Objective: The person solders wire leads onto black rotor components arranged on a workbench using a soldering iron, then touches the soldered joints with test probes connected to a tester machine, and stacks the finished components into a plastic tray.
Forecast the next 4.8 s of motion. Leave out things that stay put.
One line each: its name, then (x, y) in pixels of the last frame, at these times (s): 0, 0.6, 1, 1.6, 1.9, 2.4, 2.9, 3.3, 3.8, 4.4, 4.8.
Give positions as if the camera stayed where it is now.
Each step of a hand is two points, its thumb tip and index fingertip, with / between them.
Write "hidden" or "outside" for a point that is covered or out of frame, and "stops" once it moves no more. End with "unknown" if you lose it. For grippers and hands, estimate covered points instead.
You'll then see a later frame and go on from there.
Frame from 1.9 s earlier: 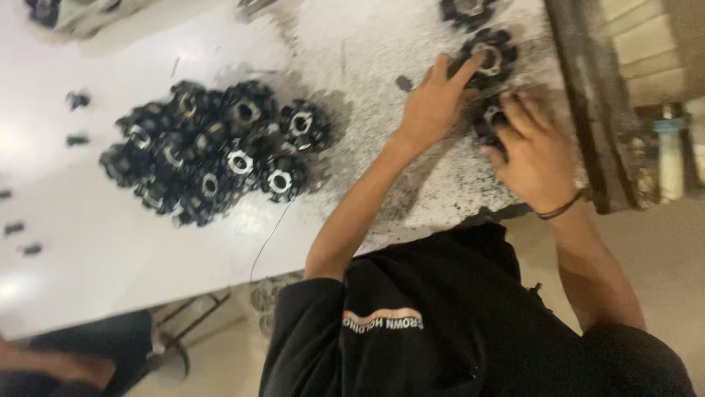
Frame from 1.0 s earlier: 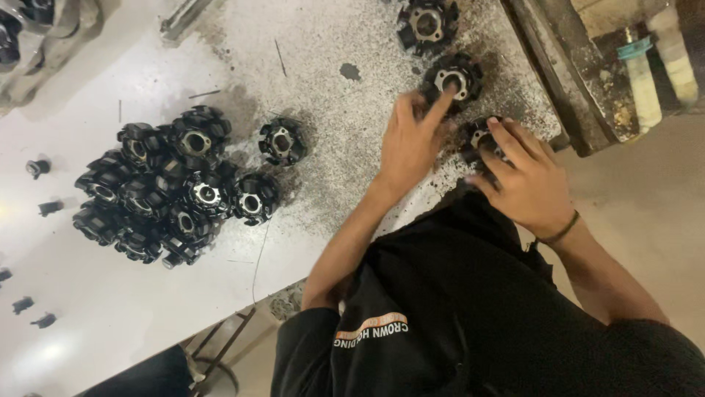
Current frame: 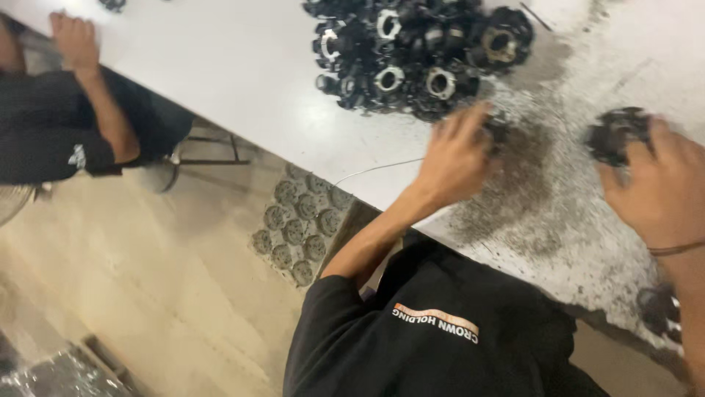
black rotor: (620, 137) (659, 161) outside outside outside stops
black rotor: (485, 132) outside outside outside stops
black rotor: (501, 42) (501, 42) (501, 42) (511, 48) (663, 190) (692, 167) (692, 167) (692, 167) (692, 167) (700, 172) outside
black rotor: hidden hidden hidden hidden (490, 41) (490, 41) (609, 207) (643, 222) (648, 222) (649, 224) (655, 225)
black rotor: hidden hidden hidden hidden hidden hidden (543, 61) (547, 135) (596, 270) (593, 271) (599, 271)
left hand: (495, 162)/(489, 143) (669, 124)/(699, 88) outside (502, 93)/(496, 60) (618, 203)/(652, 168) (575, 89)/(622, 33) (586, 210)/(633, 155) (525, 162)/(533, 133) (597, 226)/(635, 210) (649, 184)/(674, 167) (580, 222)/(617, 195)
right hand: (611, 175)/(633, 157) (625, 186)/(655, 178) (667, 141)/outside (680, 143)/outside (693, 163)/outside (634, 203)/(684, 190) (643, 212)/(664, 189) (606, 240)/(637, 228) (559, 280)/(589, 271) (601, 244)/(630, 229) (562, 280)/(600, 281)

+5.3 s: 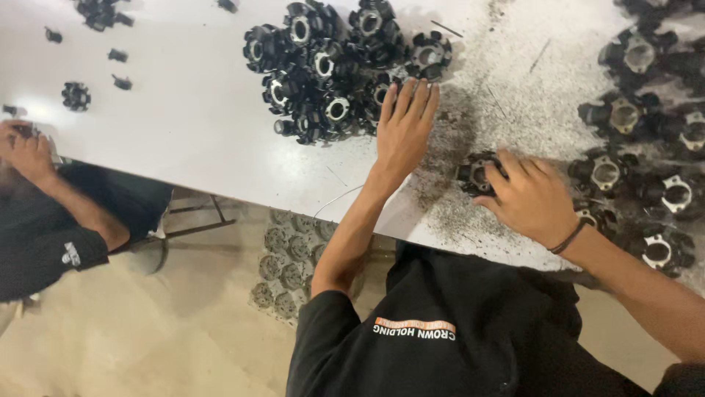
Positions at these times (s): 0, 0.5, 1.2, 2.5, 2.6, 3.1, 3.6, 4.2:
black rotor: (481, 174) (512, 125) (511, 113) (551, 99) (563, 78) (572, 60) stops
black rotor: (427, 55) (427, 55) (427, 55) (569, 32) (586, 3) outside stops
black rotor: (371, 22) (371, 22) (371, 22) (371, 22) (371, 22) (375, 24) (525, 113) (557, 115)
small black plastic piece: (284, 127) (284, 127) (267, 111) (214, 72) stops
left hand: (430, 118)/(436, 99) (435, 118)/(434, 96) (280, 112)/(258, 96) (556, 60)/(566, 32) (575, 39)/(586, 9) (415, 25)/(375, 14) (480, 127)/(503, 111) (490, 63)/(479, 29)
right hand: (480, 199)/(494, 164) (524, 147)/(548, 123) (518, 135)/(548, 114) (519, 138)/(548, 123) (527, 112)/(557, 97) (548, 105)/(577, 76) (552, 91)/(568, 72) (535, 161)/(559, 136)

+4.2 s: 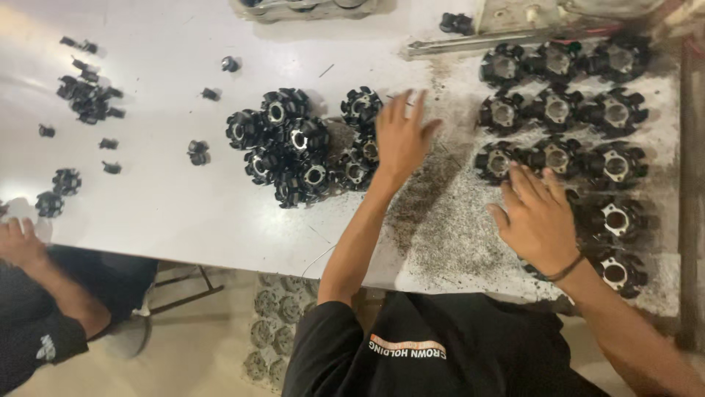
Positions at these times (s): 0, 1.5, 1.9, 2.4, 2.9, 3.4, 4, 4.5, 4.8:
black rotor: (361, 107) (498, 206) stops
black rotor: hidden (443, 160) (489, 258) (495, 256) stops
black rotor: (369, 149) (369, 149) (369, 149) (408, 163) (445, 94) (456, 75) stops
black rotor: (355, 172) (355, 172) (355, 172) (355, 172) (430, 167) (457, 127) (453, 118) (453, 114) (453, 121)
black rotor: (301, 139) (301, 139) (301, 139) (301, 139) (301, 139) (301, 139) (301, 139) (413, 152) (447, 172)
left hand: (439, 124)/(425, 99) (438, 186)/(443, 164) (478, 239)/(492, 218) (416, 179)/(411, 157) (424, 185)/(439, 154) (458, 97)/(460, 74) (386, 97)/(364, 72) (400, 171)/(403, 155) (359, 138)/(336, 124)
right hand: (493, 202)/(508, 179) (495, 229)/(502, 206) (479, 287)/(493, 263) (469, 210)/(467, 190) (447, 122)/(450, 102) (442, 160)/(461, 139) (445, 147)/(466, 128) (459, 138)/(464, 122) (453, 199)/(454, 173)

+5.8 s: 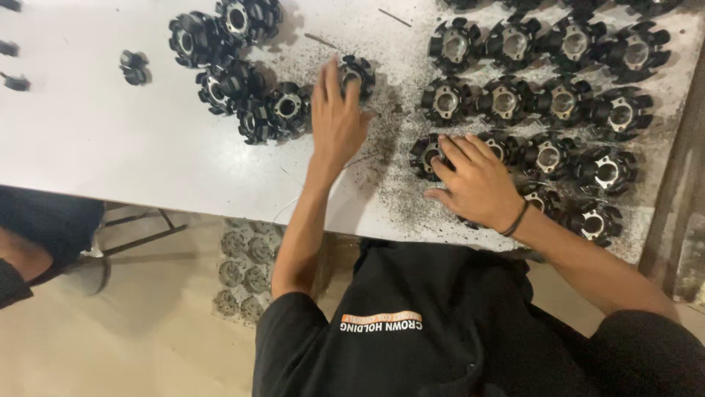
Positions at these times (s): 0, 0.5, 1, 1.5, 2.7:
black rotor: (455, 46) (455, 46) (455, 46) (452, 44) (438, 47)
black rotor: (352, 79) (429, 217) (419, 204) stops
black rotor: (287, 107) (287, 107) (287, 107) (287, 107) (303, 113)
left hand: (376, 112)/(368, 88) (432, 239)/(424, 211) (424, 148)/(428, 125) (451, 43)/(453, 12) (312, 126)/(311, 96)
right hand: (430, 183)/(438, 156) (447, 202)/(440, 177) (416, 232)/(427, 210) (472, 85)/(487, 55) (339, 116)/(324, 77)

